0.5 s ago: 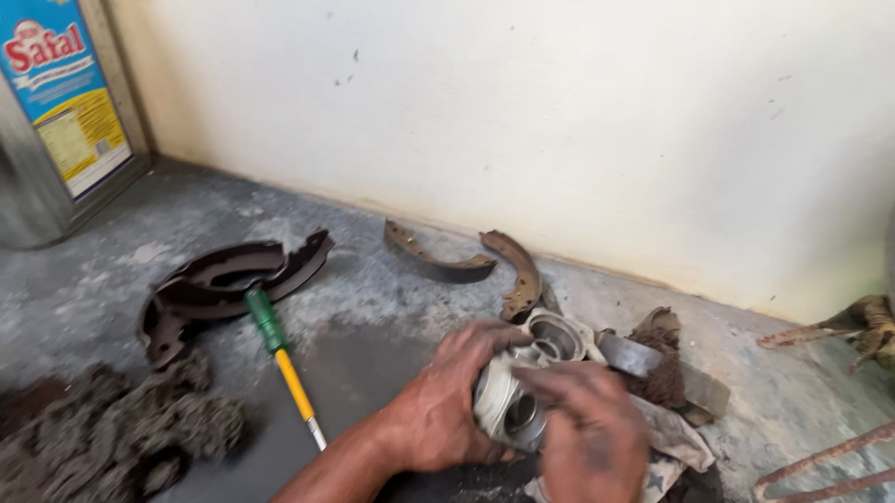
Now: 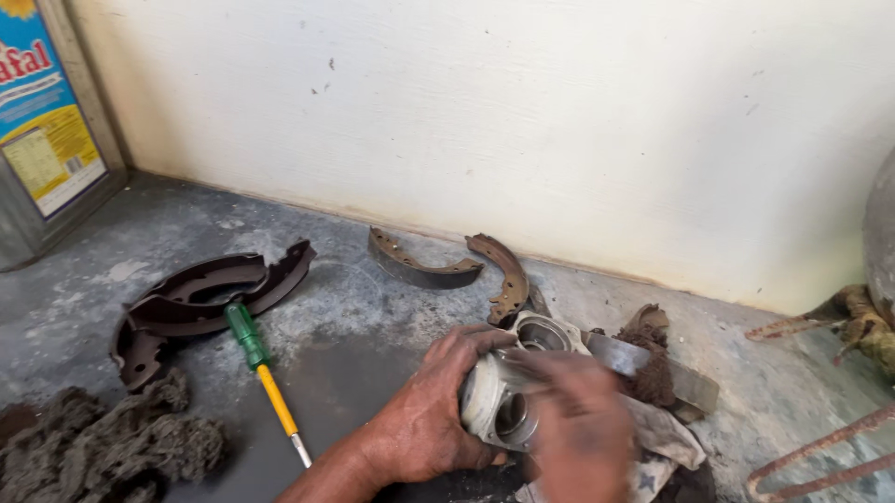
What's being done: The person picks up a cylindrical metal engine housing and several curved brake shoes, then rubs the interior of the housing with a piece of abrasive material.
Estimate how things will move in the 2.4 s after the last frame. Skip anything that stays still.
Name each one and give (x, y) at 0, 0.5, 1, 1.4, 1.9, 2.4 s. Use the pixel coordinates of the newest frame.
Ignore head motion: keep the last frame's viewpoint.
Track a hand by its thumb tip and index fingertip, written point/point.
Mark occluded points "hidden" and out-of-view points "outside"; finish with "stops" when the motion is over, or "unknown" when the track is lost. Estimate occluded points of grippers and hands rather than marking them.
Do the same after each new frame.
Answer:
cylindrical metal engine housing: (499, 401) (497, 397) (489, 373) (449, 375) stops
red and green sandpaper piece: hidden hidden (554, 385) (546, 393) (551, 395) (500, 393)
left hand: (499, 467)/(505, 336) (499, 461)/(503, 331) (511, 406)/(465, 291) (445, 336)/(427, 287) (441, 340)/(458, 309) (440, 342)/(465, 318)
right hand: (542, 385)/(538, 361) (532, 411)/(542, 376) (546, 382)/(540, 379) (548, 408)/(546, 382) (554, 399)/(557, 379) (497, 363)/(497, 364)

